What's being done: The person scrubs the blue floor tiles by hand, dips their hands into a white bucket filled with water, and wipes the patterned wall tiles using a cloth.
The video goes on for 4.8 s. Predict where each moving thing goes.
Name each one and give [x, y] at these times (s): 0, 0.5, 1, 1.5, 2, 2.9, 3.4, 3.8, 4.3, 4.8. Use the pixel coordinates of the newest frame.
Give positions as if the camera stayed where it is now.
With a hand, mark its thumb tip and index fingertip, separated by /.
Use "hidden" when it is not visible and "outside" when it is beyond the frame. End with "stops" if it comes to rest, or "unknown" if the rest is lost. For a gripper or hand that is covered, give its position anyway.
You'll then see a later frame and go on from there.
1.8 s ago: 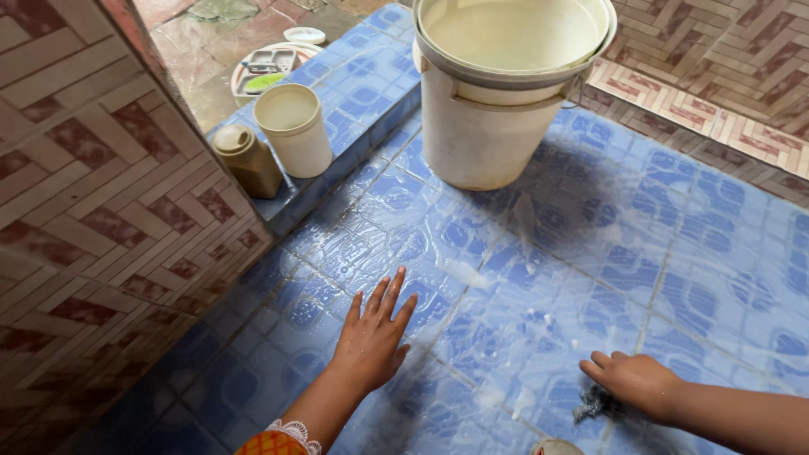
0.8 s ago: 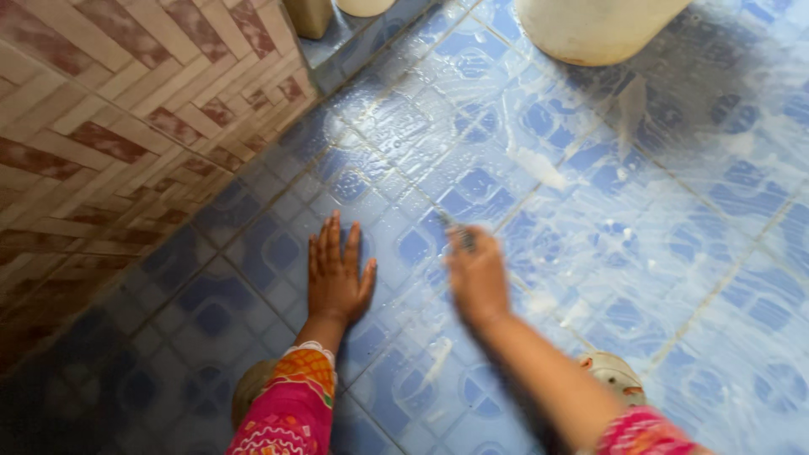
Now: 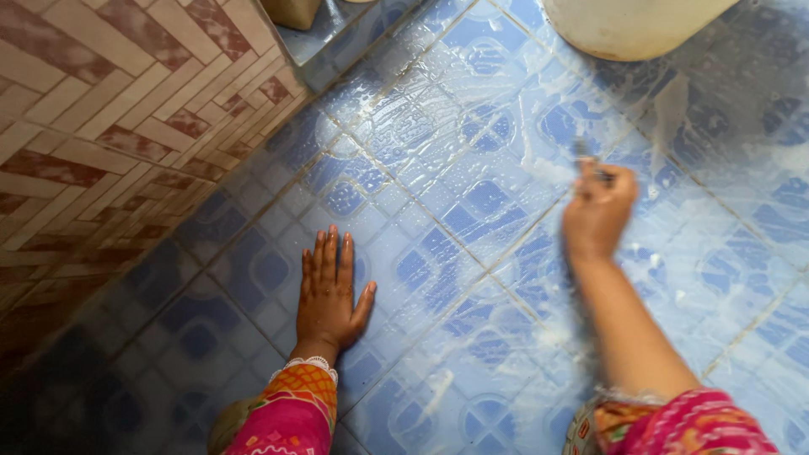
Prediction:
gray steel wool scrubber: [590, 166] [452, 207] [385, 169] [335, 171] [337, 178] [339, 175] [345, 179] [343, 177] [341, 174] [350, 195]
left hand: [371, 282]/[345, 234] [374, 278]/[349, 229] [371, 273]/[345, 224] [356, 266]/[331, 219] [354, 267]/[327, 222] [353, 269]/[327, 224] [358, 273]/[332, 228] [358, 271]/[334, 228] [341, 325]/[323, 287] outside
right hand: [585, 180]/[583, 159] [452, 190]/[457, 192] [384, 191]/[379, 169] [338, 199]/[324, 168] [343, 203]/[324, 174] [348, 205]/[330, 175] [352, 209]/[335, 177] [349, 204]/[332, 174] [351, 202]/[336, 174] [358, 219]/[344, 195]

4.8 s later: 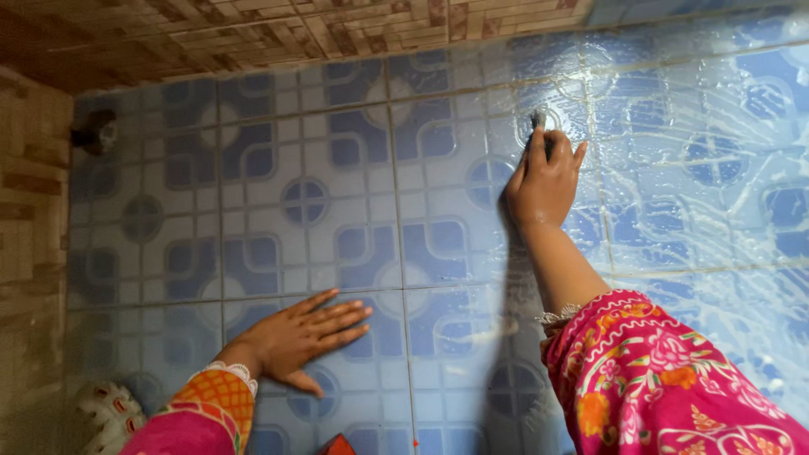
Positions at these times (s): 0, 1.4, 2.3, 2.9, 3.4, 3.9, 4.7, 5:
gray steel wool scrubber: [541, 130] [473, 214] [455, 182] [514, 177] [568, 209] [563, 242] [560, 246] [406, 243]
left hand: [324, 403]/[368, 322] [454, 379]/[465, 313] [417, 301]/[410, 214] [409, 292]/[402, 205] [405, 293]/[399, 206] [413, 293]/[407, 202] [375, 298]/[396, 199] [370, 293]/[373, 190]
right hand: [528, 155]/[536, 127] [473, 247]/[472, 214] [461, 217]/[460, 176] [514, 199]/[510, 182] [566, 229]/[562, 208] [564, 261]/[561, 243] [559, 276]/[561, 253] [416, 263]/[405, 241]

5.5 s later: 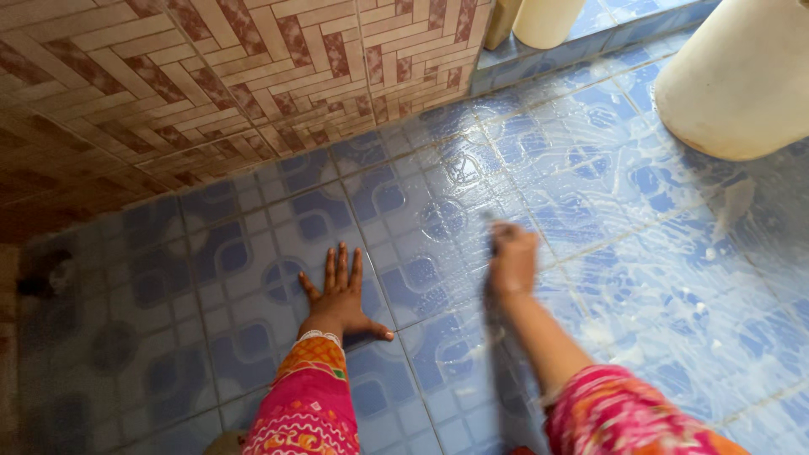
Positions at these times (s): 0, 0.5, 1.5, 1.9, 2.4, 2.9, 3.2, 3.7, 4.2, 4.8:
gray steel wool scrubber: [494, 224] [491, 202] [491, 199] [393, 299] [604, 290] [389, 333] [606, 293] [359, 325] [562, 243] [430, 256]
left hand: [388, 344]/[355, 250] [391, 339]/[353, 248] [394, 340]/[352, 249] [395, 343]/[355, 249] [383, 292]/[325, 250] [357, 268]/[311, 246] [355, 273]/[322, 242] [338, 268]/[315, 246] [367, 274]/[350, 246] [357, 269]/[337, 247]
right hand: [503, 247]/[493, 235] [502, 219]/[489, 204] [496, 219]/[488, 195] [395, 317]/[387, 291] [602, 324]/[602, 290] [400, 343]/[396, 334] [601, 316]/[594, 291] [357, 337]/[352, 327] [551, 263]/[555, 244] [446, 265]/[439, 259]

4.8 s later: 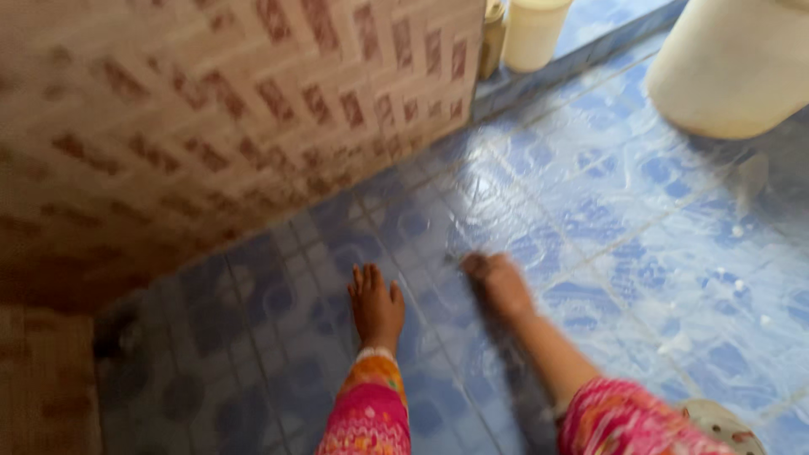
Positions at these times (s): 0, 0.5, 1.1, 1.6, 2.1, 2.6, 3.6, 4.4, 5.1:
gray steel wool scrubber: [461, 263] [440, 248] [522, 191] [379, 251] [472, 217] [461, 284] [541, 294] [465, 312] [395, 329]
left hand: [394, 282]/[373, 264] [391, 281]/[374, 259] [388, 284]/[374, 256] [388, 287]/[373, 257] [387, 285]/[373, 256] [383, 274]/[361, 253] [409, 288]/[375, 263] [392, 329]/[359, 293] [346, 244]/[347, 199]
right hand: [479, 270]/[471, 265] [453, 272]/[438, 248] [535, 215]/[522, 195] [398, 266]/[381, 249] [489, 235]/[477, 217] [472, 293]/[471, 282] [544, 301]/[549, 298] [391, 370]/[384, 340] [412, 347]/[393, 332]

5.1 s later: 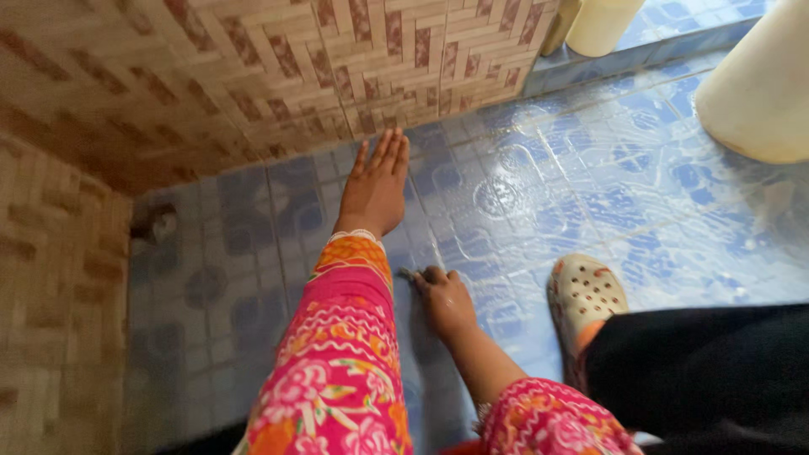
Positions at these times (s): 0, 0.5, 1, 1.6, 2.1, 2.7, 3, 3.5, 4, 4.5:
gray steel wool scrubber: [415, 277] [495, 151] [372, 204] [435, 139] [526, 117] [370, 179] [504, 150] [371, 259] [553, 199] [391, 295]
left hand: [391, 182]/[402, 140] [365, 209]/[371, 169] [367, 233]/[361, 153] [364, 228]/[361, 149] [362, 227]/[360, 148] [373, 228]/[350, 149] [373, 233]/[346, 168] [346, 233]/[331, 196] [352, 235]/[331, 206] [376, 219]/[351, 192]
right hand: [427, 297]/[412, 279] [498, 158]/[498, 159] [388, 215]/[378, 201] [447, 152]/[443, 146] [536, 136]/[529, 118] [378, 191]/[371, 181] [507, 159]/[500, 150] [372, 267]/[367, 261] [551, 207]/[559, 212] [398, 309]/[395, 301]

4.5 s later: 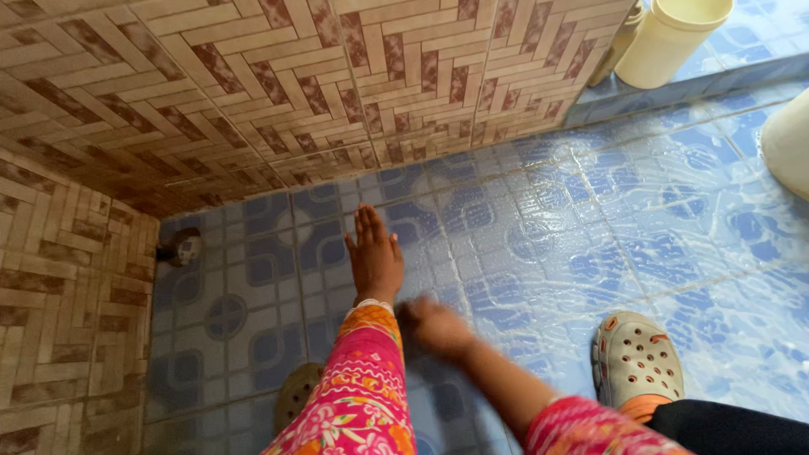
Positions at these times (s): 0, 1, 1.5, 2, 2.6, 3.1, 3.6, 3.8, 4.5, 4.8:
gray steel wool scrubber: [406, 312] [446, 223] [378, 257] [515, 174] [399, 183] [518, 142] [443, 154] [564, 131] [394, 222] [545, 203]
left hand: [393, 235]/[369, 205] [352, 244]/[327, 226] [321, 236]/[296, 218] [375, 243]/[352, 198] [359, 254]/[349, 203] [355, 246]/[352, 212] [366, 249]/[354, 196] [367, 247]/[357, 193] [377, 251]/[355, 203] [384, 264]/[351, 223]
right hand: [412, 328]/[410, 319] [455, 230]/[459, 235] [379, 266]/[379, 263] [514, 177]/[521, 178] [411, 192]/[406, 177] [524, 162]/[521, 149] [445, 161]/[446, 160] [576, 145]/[569, 136] [401, 225]/[403, 224] [546, 206]/[542, 204]

